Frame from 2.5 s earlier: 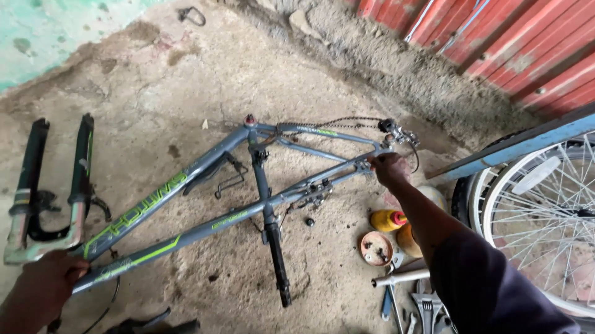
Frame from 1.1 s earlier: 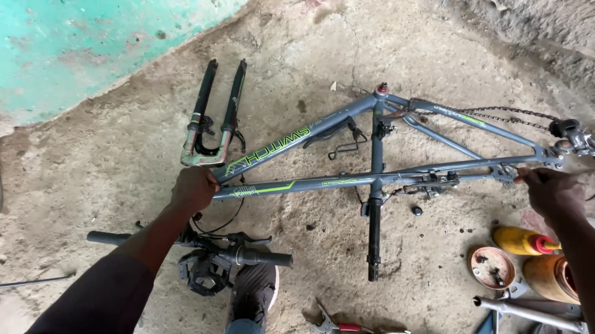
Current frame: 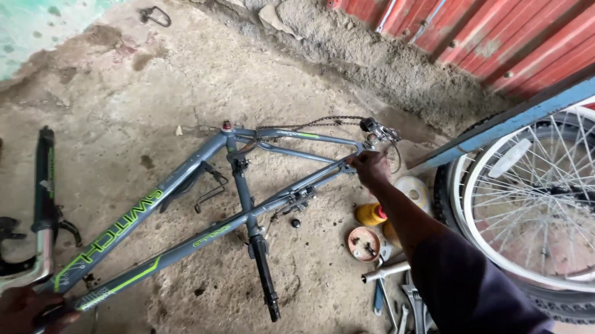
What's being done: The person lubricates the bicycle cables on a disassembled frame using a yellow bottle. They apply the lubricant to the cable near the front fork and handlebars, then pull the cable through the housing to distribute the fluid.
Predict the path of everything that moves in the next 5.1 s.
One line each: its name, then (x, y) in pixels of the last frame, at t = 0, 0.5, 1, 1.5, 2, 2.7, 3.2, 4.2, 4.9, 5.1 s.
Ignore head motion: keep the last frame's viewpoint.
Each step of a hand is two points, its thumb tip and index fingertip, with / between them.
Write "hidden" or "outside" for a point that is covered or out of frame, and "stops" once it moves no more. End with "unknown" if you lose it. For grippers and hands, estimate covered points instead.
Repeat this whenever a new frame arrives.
thin black bicycle cable: (351, 162) (354, 174) (357, 168) (359, 170) (361, 170) (362, 173) (365, 173) (372, 175) (355, 182) (360, 186)
left hand: (80, 308)/(68, 296) (219, 251)/(227, 222) (244, 218)/(245, 214) (219, 248)/(217, 230) (149, 293)/(138, 269) (147, 291)/(139, 271) (172, 272)/(159, 247) (350, 213)/(359, 211) (349, 180)/(360, 184) (352, 183)/(362, 188)
right hand: (351, 169)/(358, 175) (354, 176)/(357, 175) (358, 170)/(356, 168) (359, 169)/(358, 173) (361, 170)/(361, 174) (363, 176)/(365, 183) (363, 174)/(371, 167) (376, 135)/(373, 142) (371, 135)/(364, 147) (373, 134)/(367, 150)

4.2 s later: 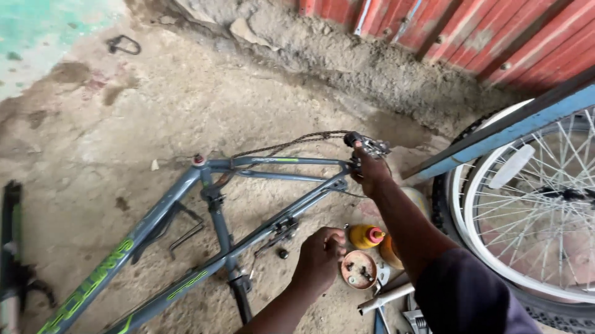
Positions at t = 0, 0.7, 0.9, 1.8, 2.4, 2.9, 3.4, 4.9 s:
thin black bicycle cable: (355, 195) (339, 201) (346, 206) (247, 243) (202, 275) (204, 279) outside outside
left hand: (334, 242)/(344, 237) (333, 198)/(346, 202) (337, 202)/(348, 207) (290, 277)/(293, 268) outside/(134, 331) outside outside outside
right hand: (360, 145)/(357, 152) (354, 144)/(349, 157) (356, 143)/(352, 160) (301, 202)/(304, 192) (265, 258)/(258, 235) (211, 279)/(216, 271) outside/(175, 328) outside

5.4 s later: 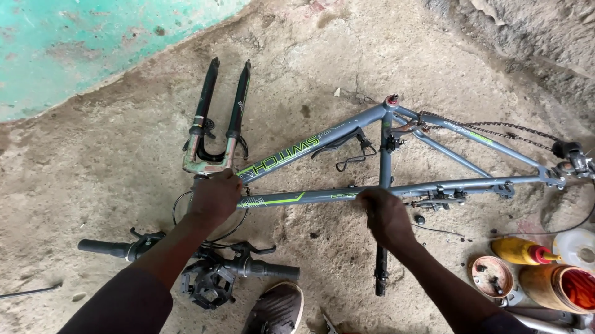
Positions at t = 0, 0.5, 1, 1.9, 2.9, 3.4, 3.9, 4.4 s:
thin black bicycle cable: (359, 199) (395, 208) (372, 218) (374, 223) (364, 226) (257, 254) (339, 233) (344, 224)
left hand: (233, 193)/(233, 187) (253, 196)/(256, 186) (172, 191)/(183, 193) (182, 202)/(178, 210) (159, 210)/(174, 227) (350, 260)/(349, 284) (305, 242)/(298, 238) (280, 245)/(282, 245)
right hand: (360, 204)/(357, 199) (401, 210)/(398, 208) (379, 227)/(376, 221) (378, 228)/(374, 226) (372, 238)/(362, 227) (384, 235)/(382, 212) (384, 237)/(387, 231) (376, 225)/(383, 221)

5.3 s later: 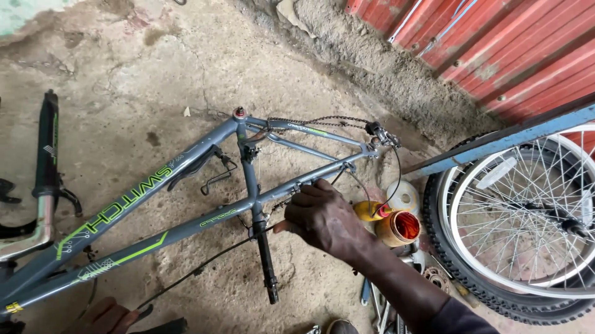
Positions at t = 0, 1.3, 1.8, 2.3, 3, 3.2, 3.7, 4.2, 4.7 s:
yellow squeeze bottle with red cap: (370, 211) (374, 212) (378, 222) (360, 207) (279, 258) (249, 289) (262, 315) (241, 326) (239, 309)
thin black bicycle cable: (232, 247) (227, 238) (244, 271) (272, 282) (279, 303) (279, 303) (295, 294) (287, 260) (287, 271)
left hand: (136, 312)/(126, 317) (61, 265)/(74, 265) (144, 279)/(151, 274) (162, 289)/(162, 276) outside/(202, 303) outside/(216, 299) (155, 281)/(182, 278) (112, 253)/(132, 250) outside/(230, 303)
right hand: (275, 227)/(298, 224) (363, 216)/(385, 213) (376, 221)/(392, 227) (367, 211)/(376, 194) (280, 271)/(287, 248) (246, 307)/(251, 267) (269, 294)/(274, 299) outside/(236, 306) (239, 329)/(247, 286)

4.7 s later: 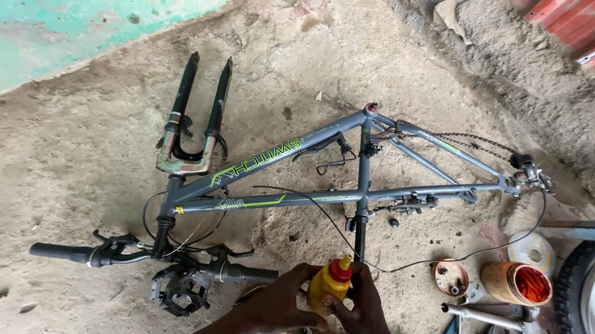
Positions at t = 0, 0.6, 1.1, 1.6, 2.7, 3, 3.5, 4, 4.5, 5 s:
yellow squeeze bottle with red cap: (330, 284) (324, 281) (318, 278) (288, 243) (325, 249) stops
thin black bicycle cable: (390, 271) (390, 271) (390, 271) (362, 253) (378, 215) (405, 208) (446, 216) (429, 255) (564, 228) (495, 223)
left hand: (325, 327)/(326, 275) (325, 310)/(325, 266) (323, 310)/(320, 267) (291, 262)/(291, 229) (256, 211)/(280, 215) (267, 232)/(290, 239) (292, 232)/(307, 223) (331, 238)/(328, 237) (333, 201)/(330, 207) (322, 219)/(324, 220)
right hand: (324, 301)/(338, 268) (318, 308)/(329, 267) (314, 308)/(321, 268) (344, 256)/(352, 235) (397, 226)/(401, 225) (418, 210)/(422, 205) (394, 223)/(383, 219) (380, 253)/(379, 241) (528, 220)/(525, 219) (565, 172)/(555, 147)

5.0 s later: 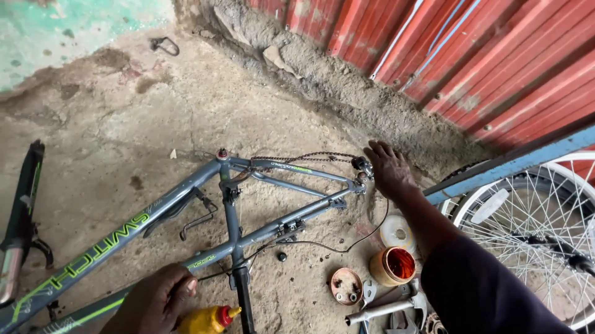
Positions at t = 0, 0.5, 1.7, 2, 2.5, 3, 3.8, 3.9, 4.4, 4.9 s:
yellow squeeze bottle with red cap: (208, 321) (208, 321) (208, 321) (208, 321) (208, 321) (212, 316) (237, 310) (266, 289) (342, 247) (328, 245)
thin black bicycle cable: (302, 242) (261, 266) outside stops
left hand: (186, 290)/(189, 290) (182, 311)/(179, 318) (135, 294)/(140, 280) (132, 294)/(141, 279) (153, 298)/(157, 279) outside/(187, 304) outside/(231, 288) (226, 328)/(225, 281) outside/(181, 306) outside/(162, 314)
right hand: (378, 166)/(366, 149) (381, 174)/(375, 169) (310, 210)/(306, 214) (312, 214)/(306, 219) (301, 237)/(312, 236) (245, 301)/(252, 285) outside/(226, 294) (249, 312)/(262, 273) (335, 257)/(351, 249) (261, 323)/(273, 297)

